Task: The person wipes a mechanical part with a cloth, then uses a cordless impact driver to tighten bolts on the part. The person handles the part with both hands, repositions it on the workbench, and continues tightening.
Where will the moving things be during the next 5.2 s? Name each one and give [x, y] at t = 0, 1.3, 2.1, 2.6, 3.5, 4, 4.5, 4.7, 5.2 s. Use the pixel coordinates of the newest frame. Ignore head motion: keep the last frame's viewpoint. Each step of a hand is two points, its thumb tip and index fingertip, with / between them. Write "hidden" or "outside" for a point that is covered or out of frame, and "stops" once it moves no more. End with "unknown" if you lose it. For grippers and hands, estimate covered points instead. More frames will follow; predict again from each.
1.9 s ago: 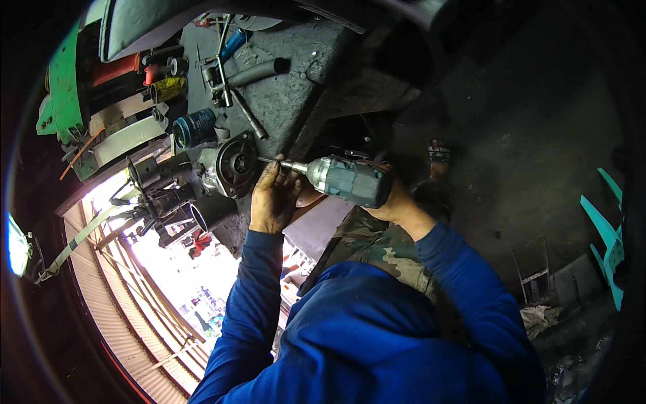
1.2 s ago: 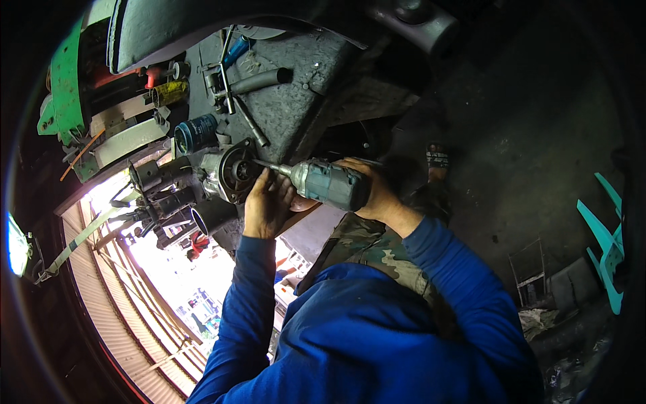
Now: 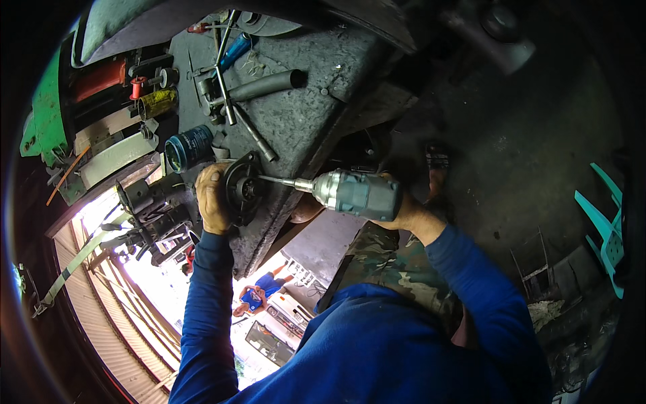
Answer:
teal cordless impact driver: [357, 194] [357, 185] [354, 190] [355, 186] [378, 187] [385, 200] [387, 217] [385, 228] [388, 237]
silver starter motor: [238, 189] [238, 189] [235, 190] [235, 190] [215, 195] [227, 199] stops
long steel screwdriver bit: [273, 179] [272, 178] [270, 179] [269, 177] [280, 164] [285, 184] [290, 205] [289, 213] [289, 232]
left hand: [214, 175]/[232, 169] [216, 177]/[228, 169] [215, 177]/[227, 168] [219, 179]/[220, 160] [284, 181]/[275, 162] [282, 190]/[286, 175] [279, 213]/[285, 198] [291, 234]/[295, 223] [286, 237]/[294, 227]
right hand: [347, 209]/[338, 191] [346, 210]/[330, 189] [355, 208]/[352, 191] [355, 205]/[346, 183] [375, 205]/[370, 183] [381, 221]/[378, 196] [388, 245]/[382, 212] [383, 247]/[375, 220] [386, 260]/[375, 229]

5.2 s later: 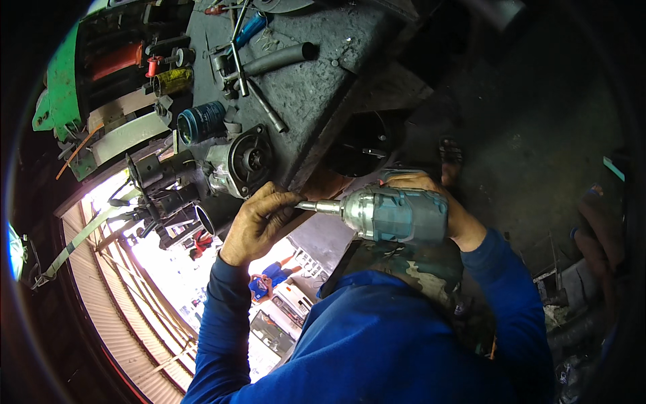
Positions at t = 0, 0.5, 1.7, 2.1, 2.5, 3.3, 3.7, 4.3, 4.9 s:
teal cordless impact driver: [396, 214] [385, 223] [346, 192] [351, 183] [352, 189] [347, 192] [341, 189] [402, 187] [497, 251]
long steel screwdriver bit: [295, 205] [275, 196] [252, 177] [253, 172] [255, 174] [252, 171] [248, 172] [257, 171] [252, 155]
left hand: [291, 209]/[300, 200] [267, 190]/[274, 190] [229, 185]/[233, 186] [229, 146]/[236, 140] [230, 145]/[235, 141] [228, 144]/[235, 138] [229, 143]/[234, 137] [249, 186]/[240, 164] [255, 166]/[251, 152]
right hand: [393, 237]/[383, 205] [376, 246]/[367, 211] [353, 207]/[343, 177] [340, 216]/[335, 197] [346, 218]/[336, 198] [349, 215]/[342, 189] [339, 209]/[331, 181] [398, 218]/[401, 170] [475, 235]/[480, 215]

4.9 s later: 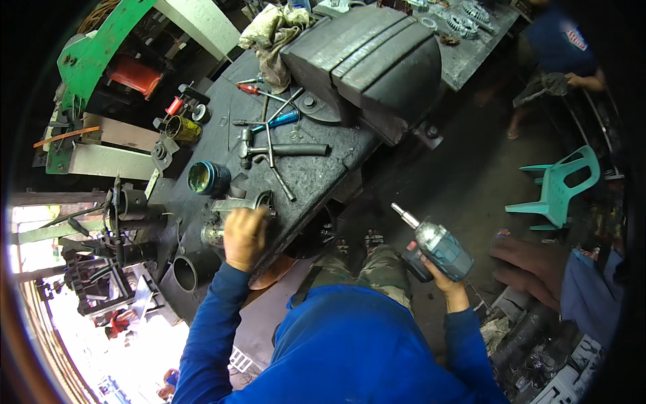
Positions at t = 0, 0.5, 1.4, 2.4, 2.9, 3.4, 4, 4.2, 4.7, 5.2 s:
teal cordless impact driver: [439, 252] [421, 274] [243, 79] [231, 127] stops
silver starter motor: [222, 222] [222, 222] [242, 222] [246, 219] [237, 228] [223, 217] [224, 215] [218, 223] [216, 220] [213, 221]
long steel screwdriver bit: [271, 212] [299, 205] [294, 169] [294, 169] hidden hidden hidden hidden [189, 206] [189, 211]
left hand: [264, 223]/[265, 211] [299, 213]/[294, 203] [267, 256]/[225, 235] [281, 228]/[267, 232] [213, 231]/[219, 242] [195, 219]/[196, 217] [241, 228]/[200, 201] [240, 236]/[195, 207] [240, 232]/[189, 206] [235, 227]/[185, 207]
right hand: [421, 259]/[421, 246] [418, 264]/[429, 242] [316, 131]/[309, 113] [288, 200]/[272, 187] [242, 220]/[238, 200] [222, 203]/[226, 189] [310, 179]/[312, 176] [302, 173]/[303, 169] [196, 205]/[196, 197] [193, 210]/[197, 199]

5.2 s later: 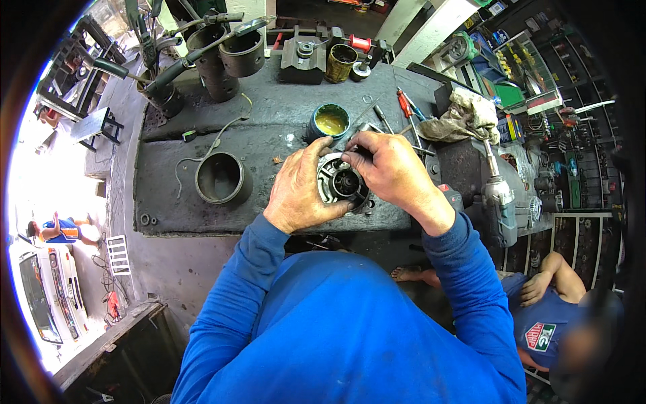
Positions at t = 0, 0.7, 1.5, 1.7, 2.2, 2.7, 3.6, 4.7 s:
teal cordless impact driver: [497, 210] [497, 210] [497, 210] [497, 210] [497, 210] [497, 210] [497, 210] [463, 179]
ball-peen hammer: [379, 160] [379, 160] [363, 147] [391, 130] [458, 94] [398, 134] [365, 152] [374, 166]
left hand: [345, 202]/[327, 139] [351, 159]/[346, 138] [348, 166]/[343, 158] [349, 164]/[344, 158] [349, 163]/[347, 157] [352, 166]/[348, 157] [345, 165]/[342, 158] [353, 166]/[348, 156]
right hand: [346, 157]/[353, 152] [343, 163]/[342, 152] [359, 149]/[365, 144] [386, 118]/[386, 115] [450, 104]/[433, 88] [376, 146]/[396, 142] [373, 169]/[376, 164] [437, 218]/[441, 186]

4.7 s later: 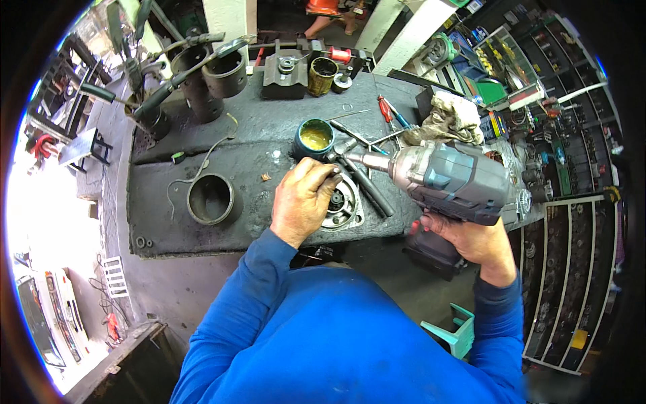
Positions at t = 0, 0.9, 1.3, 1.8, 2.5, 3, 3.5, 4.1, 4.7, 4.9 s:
teal cordless impact driver: [446, 184] [419, 146] [431, 157] [436, 162] [413, 133] [432, 157] [457, 247] [458, 260] [453, 243] [456, 232]
long steel screwdriver bit: [334, 172] [332, 177] [325, 176] [325, 176] [327, 174] [317, 170] [357, 227] [348, 224] [344, 219] [345, 215]
left hand: [339, 180]/[334, 170] [345, 189]/[331, 161] [343, 217]/[314, 171] [344, 217]/[316, 172] [328, 181]/[325, 171] [318, 186]/[319, 169] [343, 235]/[366, 216] [341, 234]/[343, 189] [342, 232]/[340, 181] [343, 228]/[340, 179]
right hand: [423, 224]/[426, 192] [444, 183]/[416, 140] [440, 198]/[414, 170] [438, 197]/[397, 176] [423, 180]/[408, 141] [428, 210]/[419, 167] [444, 280]/[421, 248] [453, 283]/[432, 260] [446, 271]/[421, 237] [449, 254]/[431, 216]

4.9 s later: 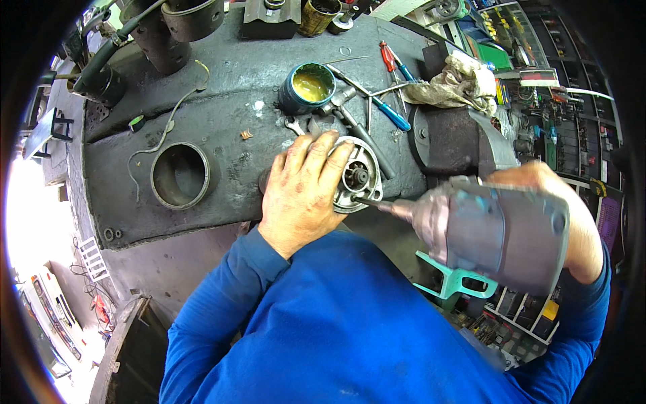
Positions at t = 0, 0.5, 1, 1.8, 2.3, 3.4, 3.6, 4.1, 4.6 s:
teal cordless impact driver: [490, 234] [500, 237] [500, 247] [495, 239] [555, 214] [457, 105] [427, 87] [416, 73] [411, 75]
long steel screwdriver bit: [367, 202] [380, 199] [371, 208] [365, 197] [346, 145] [348, 113] [353, 117] [353, 114] [355, 145]
left hand: [348, 201]/[351, 144] [351, 197]/[357, 151] [338, 203]/[344, 151] [345, 217]/[357, 162] [363, 172]/[353, 166] [362, 131]/[337, 141] [363, 133]/[341, 142] [363, 132]/[337, 139] [362, 150]/[358, 138]
right hand: [487, 265]/[473, 217] [466, 281]/[464, 260] [468, 310]/[459, 288] [463, 291]/[449, 251] [500, 236]/[503, 202] [425, 155]/[459, 143] [392, 125]/[426, 106] [389, 126]/[413, 108] [385, 135]/[369, 130]

